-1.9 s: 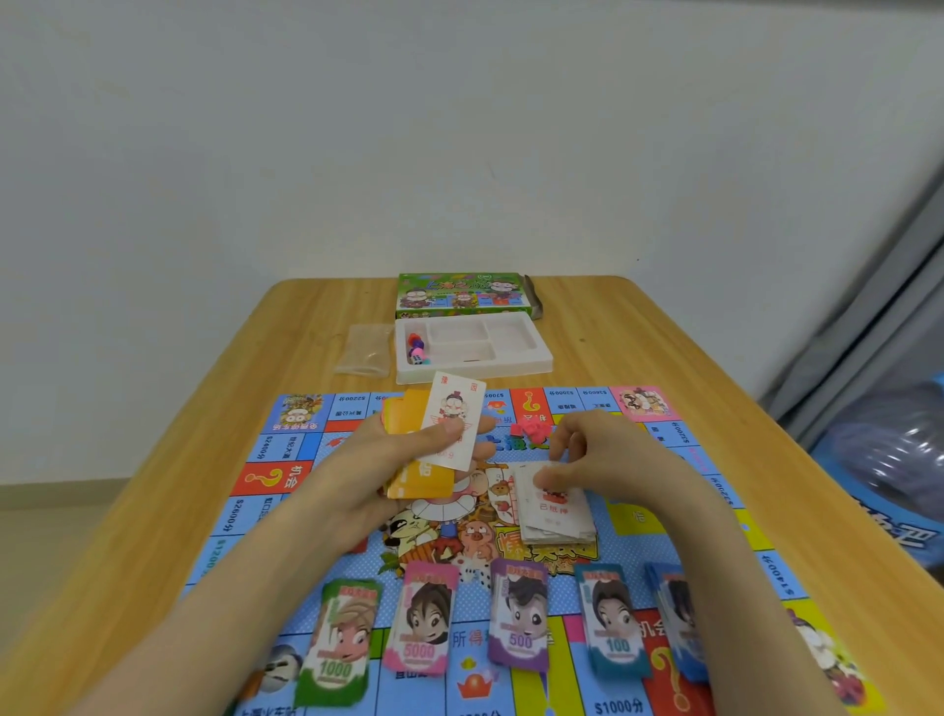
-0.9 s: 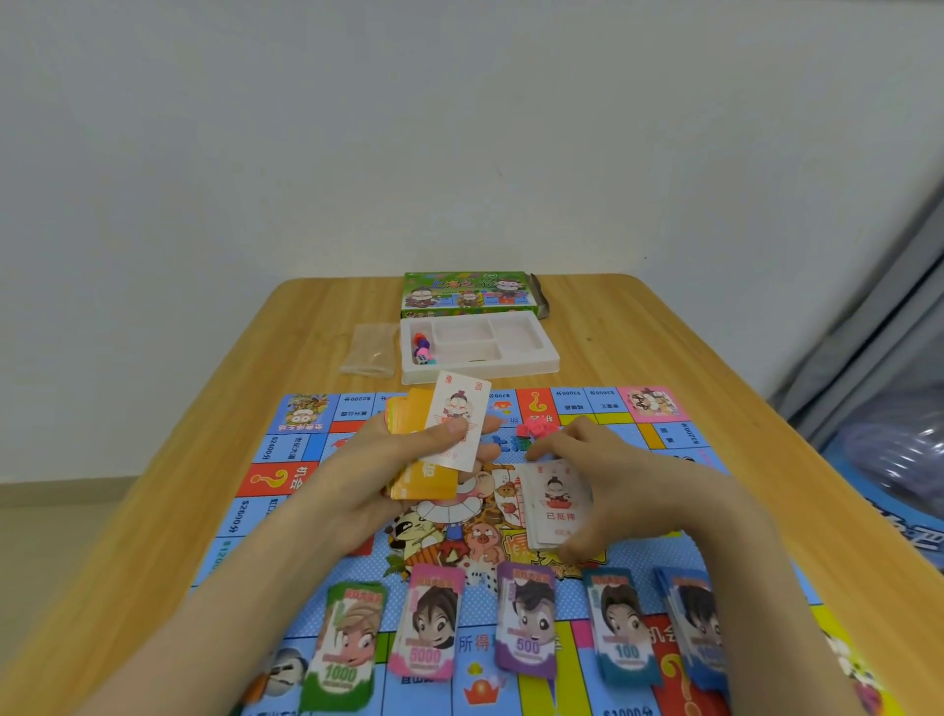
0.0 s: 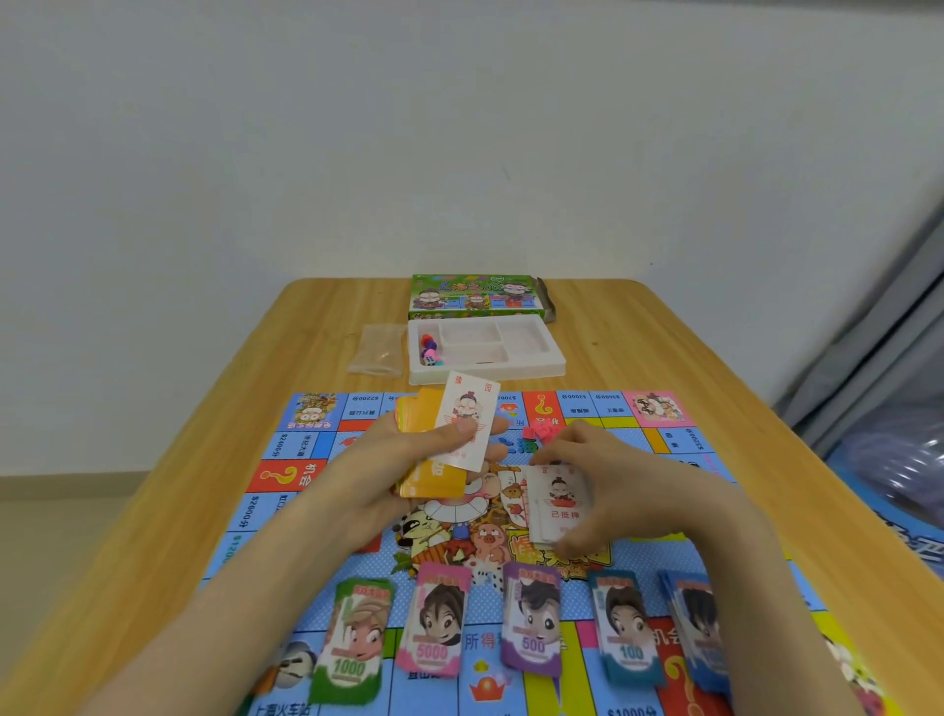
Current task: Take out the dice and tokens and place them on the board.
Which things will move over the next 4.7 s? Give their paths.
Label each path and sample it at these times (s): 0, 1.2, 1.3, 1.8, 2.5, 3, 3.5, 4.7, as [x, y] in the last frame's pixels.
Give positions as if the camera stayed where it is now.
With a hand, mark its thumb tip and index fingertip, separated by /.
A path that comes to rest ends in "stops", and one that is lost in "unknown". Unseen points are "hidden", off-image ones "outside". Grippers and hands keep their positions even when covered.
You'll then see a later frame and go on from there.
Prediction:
stack of yellow, red and blue cards: [426, 444] [448, 460] [442, 454] [440, 456] [438, 451] [448, 440] [446, 446] [443, 438]
white cartoon card: [465, 421] [550, 417] [570, 451] [565, 500] stops
yellow exclamation card: hidden [441, 466] [437, 460] [444, 462] [442, 455] [452, 443] [487, 438] [658, 483]
left hand: [483, 426]/[493, 406] [462, 387]/[496, 445] [447, 375]/[496, 429] [448, 377]/[498, 430] [444, 374]/[493, 423] [478, 449]/[504, 421] [486, 447]/[497, 409] [471, 431]/[477, 409]
right hand: [542, 545]/[518, 448] [560, 376]/[549, 367] [559, 404]/[545, 408] [559, 447]/[558, 458] [547, 557]/[526, 453] [515, 430]/[519, 406] [485, 421]/[498, 380] [645, 460]/[649, 432]

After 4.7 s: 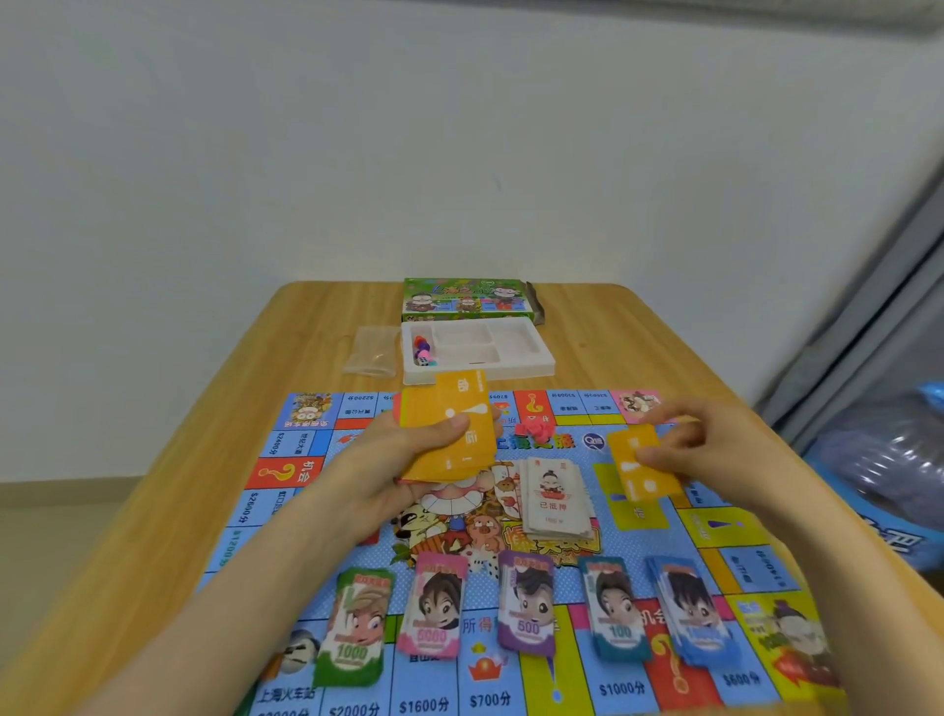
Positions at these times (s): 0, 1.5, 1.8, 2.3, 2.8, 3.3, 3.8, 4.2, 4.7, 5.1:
stack of yellow, red and blue cards: [440, 433] [454, 443] [463, 455] [467, 455] [469, 457] [468, 457] [466, 458] [481, 456] stops
yellow exclamation card: [466, 418] [516, 420] [546, 412] [610, 386] [655, 469] [655, 480] [655, 480] [655, 480] hidden hidden
yellow exclamation card: hidden hidden hidden [506, 442] [509, 446] [510, 447] [514, 440] [554, 431] [641, 476] [636, 488]
left hand: [467, 426]/[472, 405] [486, 447]/[486, 417] [501, 458]/[501, 423] [501, 457]/[498, 427] [502, 460]/[495, 427] [503, 457]/[496, 427] [495, 438]/[502, 423] [537, 482]/[523, 429] [501, 464]/[518, 431] [528, 470]/[526, 437]
right hand: [631, 453]/[635, 426] [579, 445]/[601, 419] [493, 423]/[513, 404] [574, 392]/[581, 379] [619, 469]/[616, 454] [584, 434]/[599, 426] [523, 438]/[497, 432] [537, 432]/[550, 400] [615, 452]/[618, 455] [610, 469]/[628, 458]

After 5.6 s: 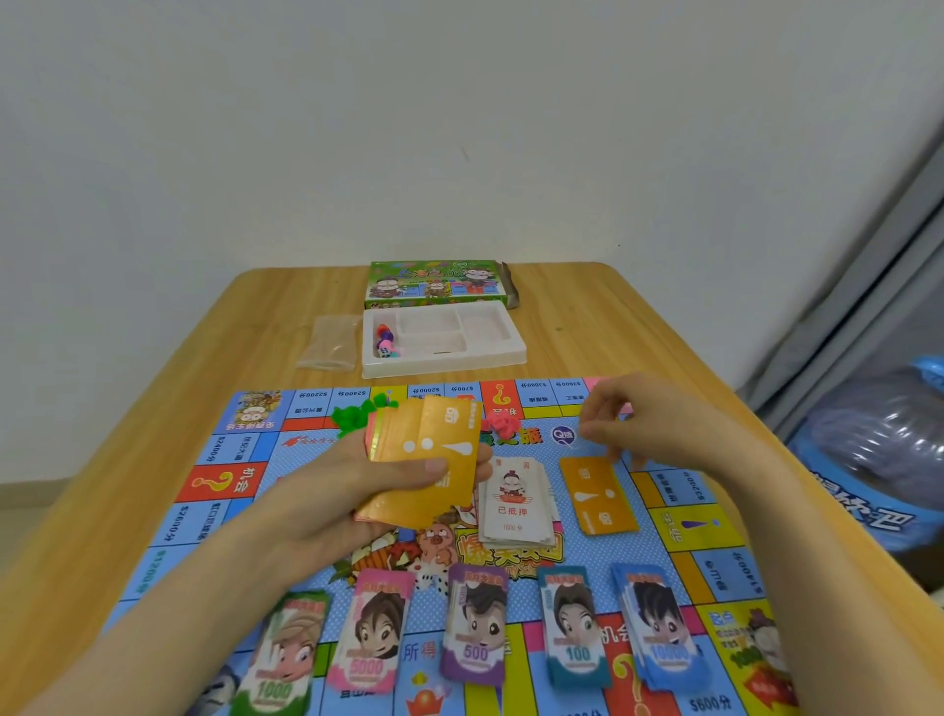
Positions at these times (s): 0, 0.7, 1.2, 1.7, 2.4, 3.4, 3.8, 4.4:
yellow exclamation card: [450, 450] [481, 459] [602, 443] [601, 488] [599, 498] [596, 501] [596, 501] hidden
yellow exclamation card: hidden hidden [402, 457] [405, 460] [409, 456] [470, 456] [497, 404] [601, 486]
left hand: [458, 489]/[474, 438] [457, 452]/[482, 449] [425, 396]/[454, 417] [424, 400]/[468, 425] [448, 424]/[470, 426] [459, 469]/[487, 426] [458, 466]/[484, 433] [454, 460]/[479, 430]
right hand: [570, 424]/[575, 427] [499, 422]/[478, 417] [576, 408]/[572, 403] [575, 456]/[576, 449] [563, 456]/[587, 443] [495, 421]/[512, 430] [518, 385]/[534, 399] [586, 448]/[582, 449]

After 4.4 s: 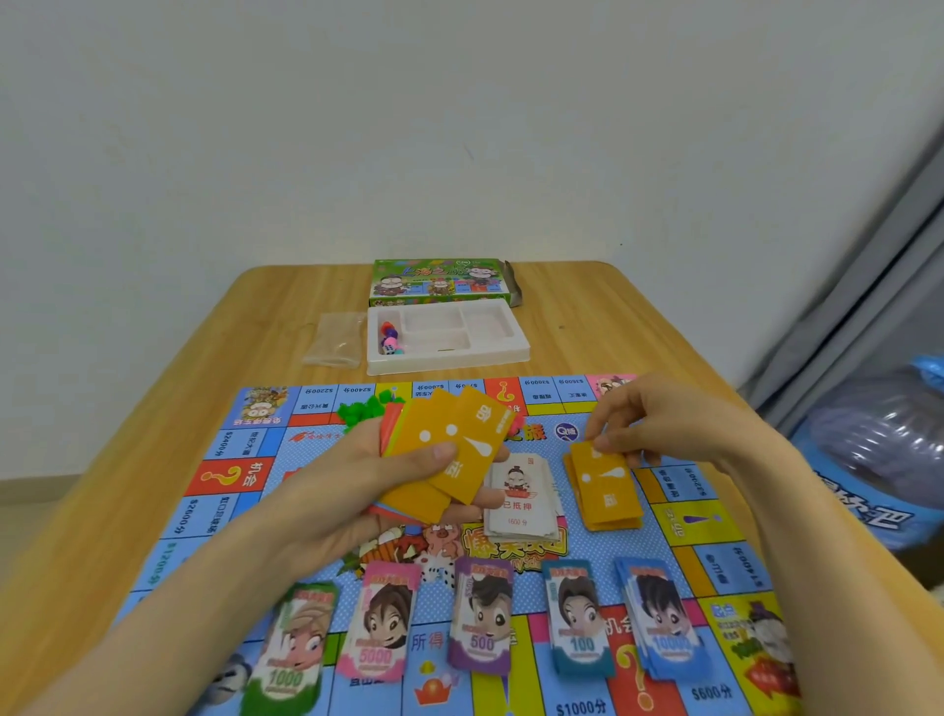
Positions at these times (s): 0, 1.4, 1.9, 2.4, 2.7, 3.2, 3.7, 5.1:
stack of yellow, red and blue cards: [431, 456] [415, 456] [402, 450] [405, 445] [415, 445] [423, 460] stops
yellow exclamation card: [605, 481] [602, 506] [602, 506] hidden hidden hidden hidden hidden
yellow exclamation card: [470, 446] [544, 391] [610, 480] [604, 494] [604, 497] [604, 497] [604, 497] hidden
yellow exclamation card: hidden [422, 451] [404, 451] [408, 443] [422, 441] [459, 451] [558, 399] [607, 502]
left hand: [462, 455]/[486, 426] [448, 416]/[472, 411] [424, 384]/[457, 393] [451, 421]/[478, 408] [455, 459]/[484, 406] [457, 455]/[483, 421] [455, 438]/[482, 430] [458, 453]/[480, 433]
right hand: [590, 444]/[585, 445] [561, 371]/[556, 367] [581, 439]/[580, 440] [580, 466]/[583, 452] [565, 401]/[577, 409] [508, 438]/[474, 411] [560, 354]/[555, 358] [552, 395]/[556, 396]

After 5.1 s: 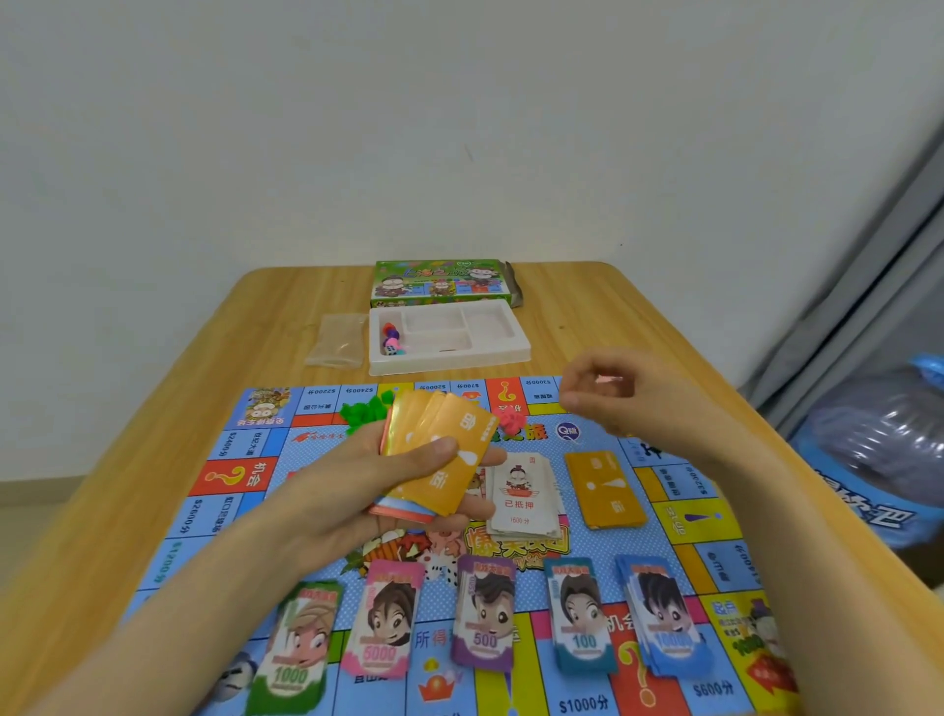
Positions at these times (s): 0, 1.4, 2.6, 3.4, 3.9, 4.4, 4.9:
yellow exclamation card: [453, 455] [603, 456] [609, 492] [609, 492] [609, 492] hidden hidden
yellow exclamation card: hidden [445, 446] [460, 461] [482, 438] [575, 390] [615, 472] [607, 489]
left hand: [461, 452]/[481, 432] [453, 427]/[477, 430] [467, 475]/[491, 454] [465, 467]/[480, 444] [468, 456]/[492, 449] [456, 448]/[472, 446] [461, 462]/[477, 444]
right hand: [553, 394]/[557, 396] [584, 422]/[578, 419] [518, 443]/[475, 421] [518, 426]/[494, 419] [572, 359]/[566, 342] [586, 438]/[579, 436] [585, 461]/[591, 448]

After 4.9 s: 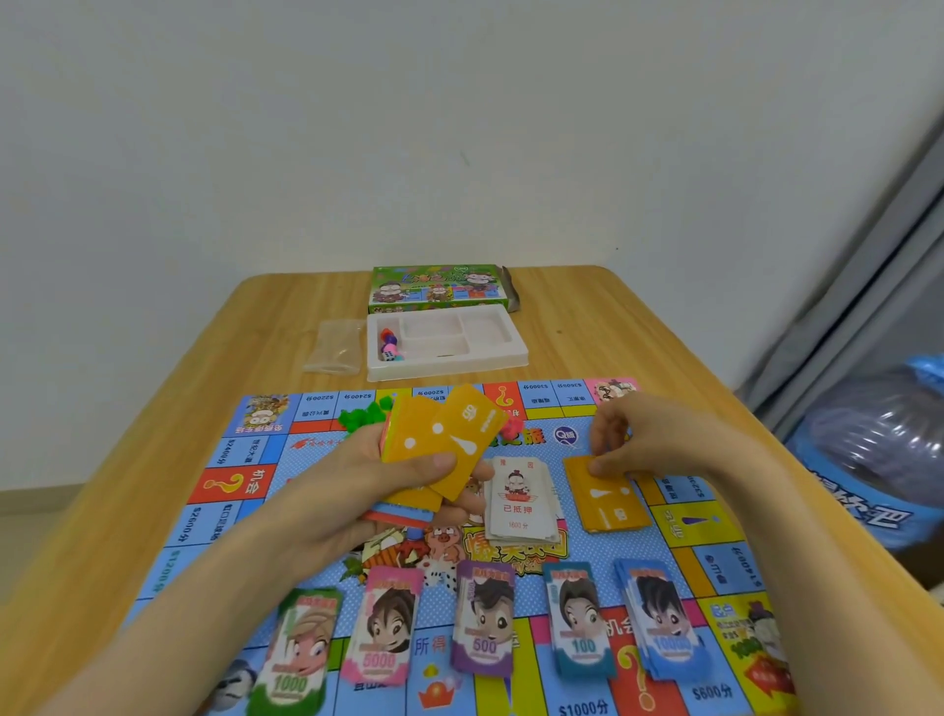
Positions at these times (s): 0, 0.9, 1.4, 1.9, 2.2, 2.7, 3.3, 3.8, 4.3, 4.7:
yellow exclamation card: [462, 441] [473, 440] [475, 432] [587, 376] [601, 460] [602, 484] [604, 497] [604, 497] [604, 497] hidden
yellow exclamation card: hidden hidden hidden [462, 432] [462, 431] [461, 432] [465, 437] [474, 431] [578, 396] [604, 460]
left hand: [459, 467]/[475, 449] [465, 457]/[483, 455] [459, 449]/[479, 453] [453, 440]/[476, 449] [451, 439]/[475, 444] [451, 440]/[472, 448] [462, 453]/[483, 455] [454, 437]/[475, 449] [434, 400]/[466, 468] [435, 422]/[489, 425]
right hand: [583, 465]/[589, 452] [510, 444]/[473, 417] [512, 439]/[472, 406] [585, 337]/[574, 354] [576, 444]/[575, 429] [573, 469]/[578, 443] [526, 473]/[477, 432] [512, 460]/[469, 422] [563, 357]/[571, 382] [583, 439]/[573, 418]

